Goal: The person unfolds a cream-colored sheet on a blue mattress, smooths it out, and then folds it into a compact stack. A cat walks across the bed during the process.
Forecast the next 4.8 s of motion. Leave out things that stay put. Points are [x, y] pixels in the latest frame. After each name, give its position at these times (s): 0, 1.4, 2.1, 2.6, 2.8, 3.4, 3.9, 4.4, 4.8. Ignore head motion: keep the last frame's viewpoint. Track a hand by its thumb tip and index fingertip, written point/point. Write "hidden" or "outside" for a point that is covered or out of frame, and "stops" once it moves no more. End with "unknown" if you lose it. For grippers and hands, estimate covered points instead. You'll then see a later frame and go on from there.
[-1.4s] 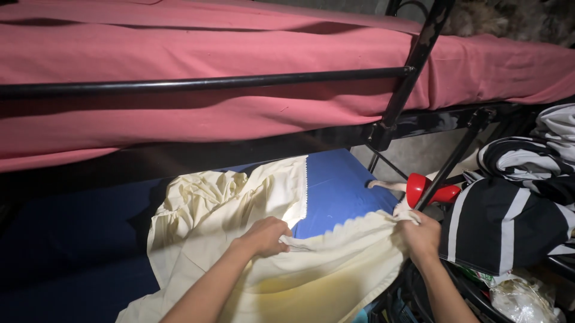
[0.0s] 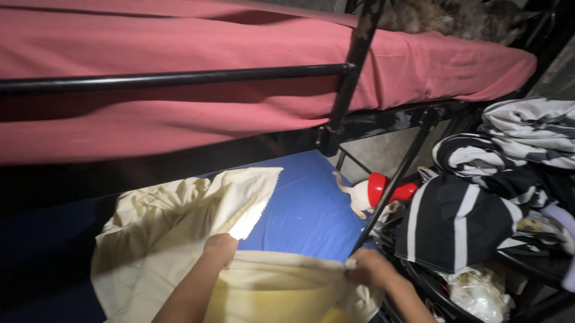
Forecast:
cream-colored sheet with lace trim: [220, 260] [235, 273] [227, 276] [183, 275] [155, 289] [165, 293] [190, 265] [181, 281] [162, 312]
left hand: [224, 252]/[227, 251] [288, 240]/[279, 242] [200, 274]/[206, 262] [74, 221]/[71, 217] [32, 255]/[19, 257] [133, 251]/[140, 250] [135, 234]/[137, 223] [142, 301]/[148, 279] [123, 287]/[127, 275]
right hand: [347, 278]/[347, 273] [353, 244]/[339, 233] [347, 214]/[344, 206] [270, 194]/[269, 186] [226, 250]/[229, 222] [256, 225]/[256, 216] [283, 174]/[273, 166] [273, 209]/[266, 205] [259, 222]/[252, 218]

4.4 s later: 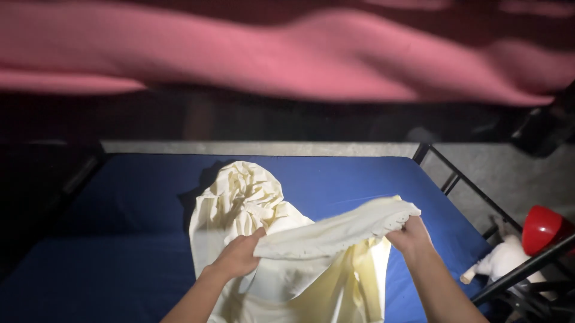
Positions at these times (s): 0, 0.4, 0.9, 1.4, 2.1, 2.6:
cream-colored sheet with lace trim: [292, 251] [272, 276] [269, 260] [261, 250] [256, 216] [242, 211]
left hand: [259, 258]/[265, 239] [242, 240]/[246, 230] [268, 248]/[256, 226] [278, 259]/[274, 228] [205, 174]/[196, 174] [191, 177]/[185, 178]
right hand: [400, 202]/[390, 196] [385, 212]/[376, 205] [365, 217]/[355, 214] [351, 219]/[344, 218] [296, 153]/[287, 149] [276, 148]/[268, 145]

